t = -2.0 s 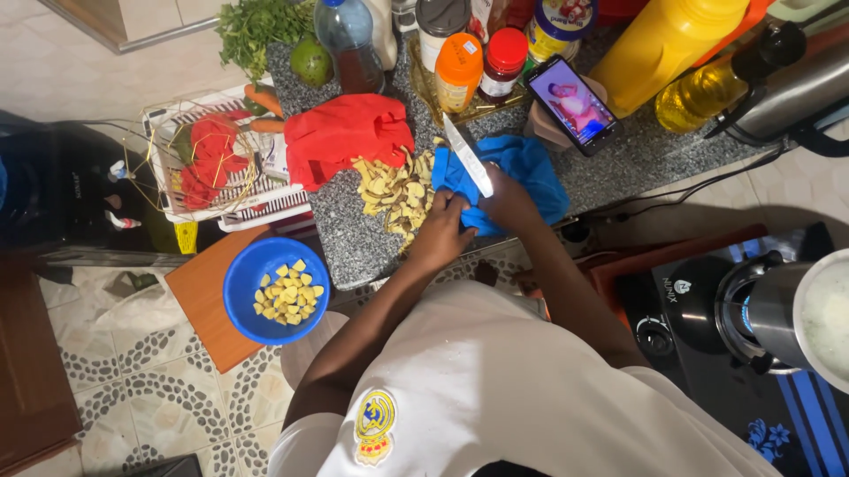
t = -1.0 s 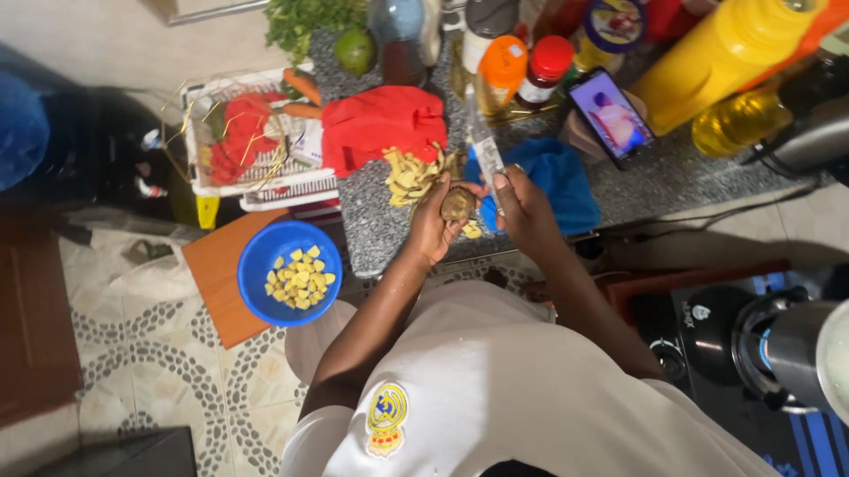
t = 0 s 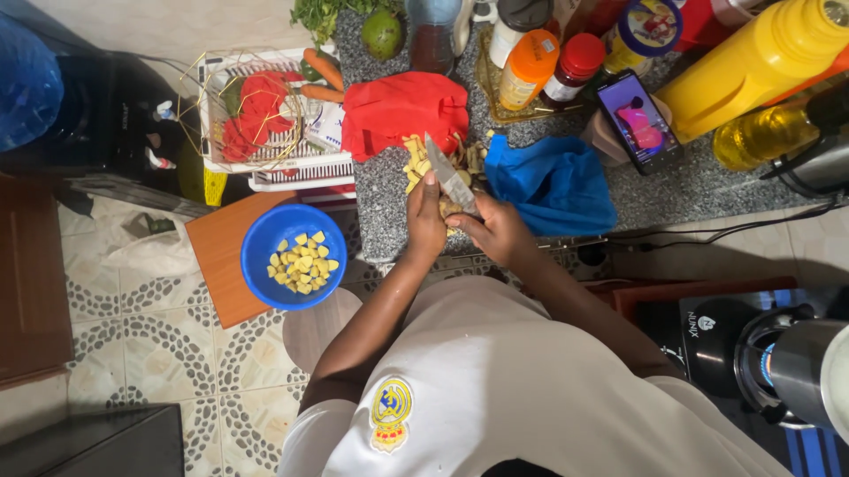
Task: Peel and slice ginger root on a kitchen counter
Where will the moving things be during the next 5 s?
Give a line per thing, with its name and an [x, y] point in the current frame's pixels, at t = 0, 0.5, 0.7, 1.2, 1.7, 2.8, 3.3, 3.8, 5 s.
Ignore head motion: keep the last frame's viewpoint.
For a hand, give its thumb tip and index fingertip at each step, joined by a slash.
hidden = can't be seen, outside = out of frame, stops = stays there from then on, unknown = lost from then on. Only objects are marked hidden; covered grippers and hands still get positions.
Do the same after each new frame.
white-handled kitchen knife: [463, 196] [448, 206] [442, 202] [450, 195] [434, 200] [444, 199] [441, 196] [448, 194] [440, 186]
piece of ginger root: [450, 209] [443, 212] [440, 207] [441, 202] [431, 206] [437, 205] [439, 210] [437, 205] [435, 199]
left hand: [429, 174]/[457, 181] [408, 181]/[436, 178] [407, 184]/[431, 185] [427, 172]/[436, 174] [418, 184]/[433, 184] [409, 179]/[438, 181] [419, 181]/[436, 186] [425, 176]/[437, 166] [417, 161]/[437, 166]
right hand: [447, 218]/[458, 216] [438, 215]/[455, 219] [437, 207]/[457, 221] [430, 205]/[444, 208] [429, 217]/[451, 220] [420, 210]/[452, 216] [434, 210]/[452, 223] [434, 204]/[456, 218] [438, 193]/[435, 206]

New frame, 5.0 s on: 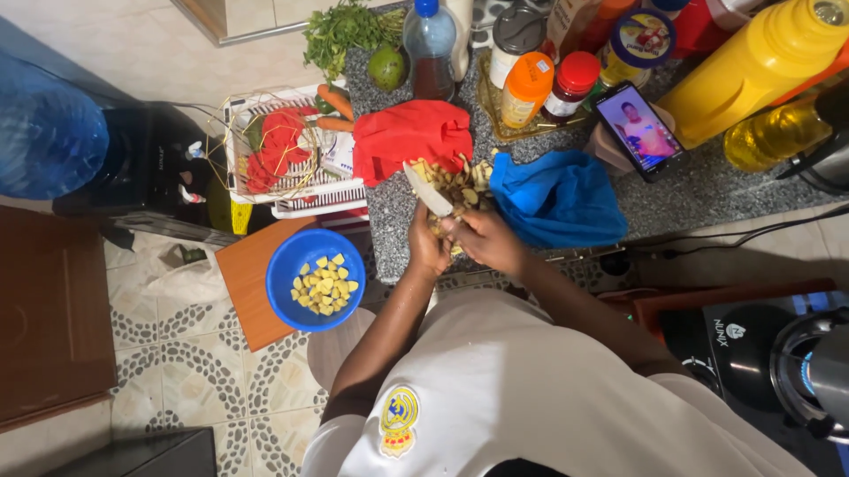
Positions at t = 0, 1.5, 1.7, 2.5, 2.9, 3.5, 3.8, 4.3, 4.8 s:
white-handled kitchen knife: [444, 211] [454, 214] [450, 217] [427, 226] [449, 199] [442, 220] [437, 221] [464, 203] [436, 230]
piece of ginger root: [442, 223] [436, 225] [435, 225] [425, 227] [432, 220] [431, 223] [437, 225] [428, 222] [448, 277]
left hand: [422, 188]/[443, 191] [416, 193]/[438, 210] [415, 191]/[434, 206] [412, 202]/[426, 203] [398, 191]/[427, 204] [410, 199]/[428, 200] [400, 200]/[419, 194] [406, 192]/[424, 204] [472, 247]/[471, 250]
right hand: [443, 217]/[442, 230] [429, 233]/[438, 226] [432, 228]/[439, 229] [435, 238]/[450, 247] [447, 202]/[454, 227] [425, 225]/[450, 237] [436, 230]/[453, 240] [480, 169]/[467, 224] [463, 198]/[462, 188]

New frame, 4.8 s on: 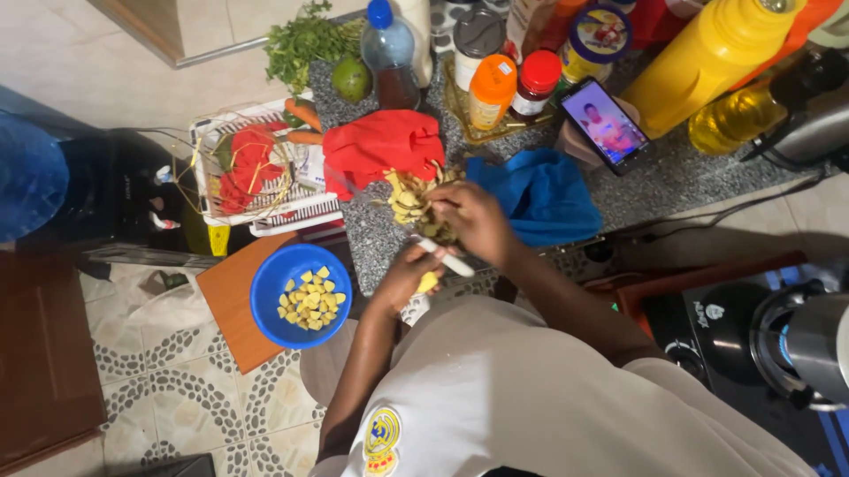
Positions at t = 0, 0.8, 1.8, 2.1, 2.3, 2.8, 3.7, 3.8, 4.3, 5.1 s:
white-handled kitchen knife: [411, 236] [350, 248] [340, 250] stops
piece of ginger root: [427, 282] [389, 295] [386, 299] stops
left hand: [449, 251]/[448, 253] [390, 259]/[405, 259] [391, 263]/[406, 265] stops
right hand: [433, 204]/[431, 193] [629, 103]/[644, 114] [645, 123]/[628, 135] [653, 101]/[646, 103] [636, 119]/[631, 111] [629, 106]/[619, 116] [626, 100]/[617, 105] [631, 97]/[627, 98] [646, 97]/[638, 98] [650, 110]/[642, 123]

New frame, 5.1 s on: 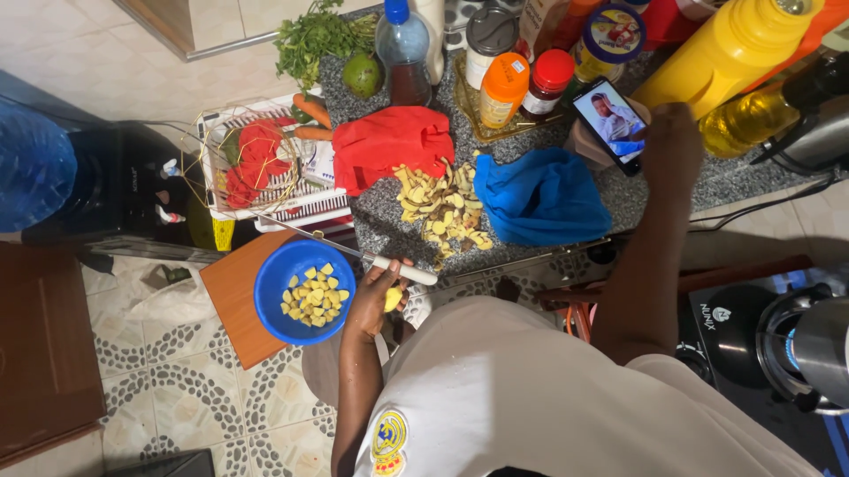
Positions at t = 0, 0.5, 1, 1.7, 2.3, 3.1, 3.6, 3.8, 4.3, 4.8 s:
right hand: [664, 112]/[655, 125] [641, 107]/[640, 107] [625, 118]/[633, 108] [672, 100]/[664, 104] [669, 102]/[659, 98] [649, 107]/[642, 96] [666, 106]/[661, 101] [640, 110]/[634, 101] [636, 147]/[626, 109] [666, 107]/[655, 103]

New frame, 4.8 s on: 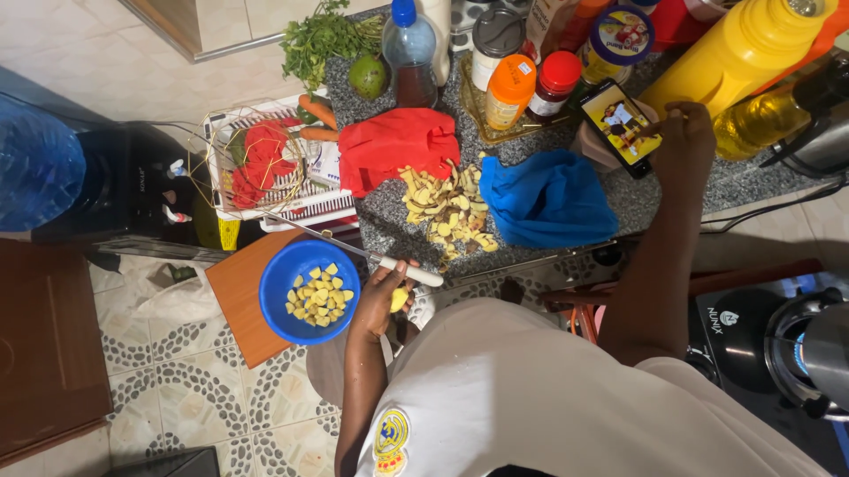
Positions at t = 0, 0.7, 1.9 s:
right hand: [676, 111]/[664, 107] [676, 120]/[669, 118] [704, 122]/[691, 116]

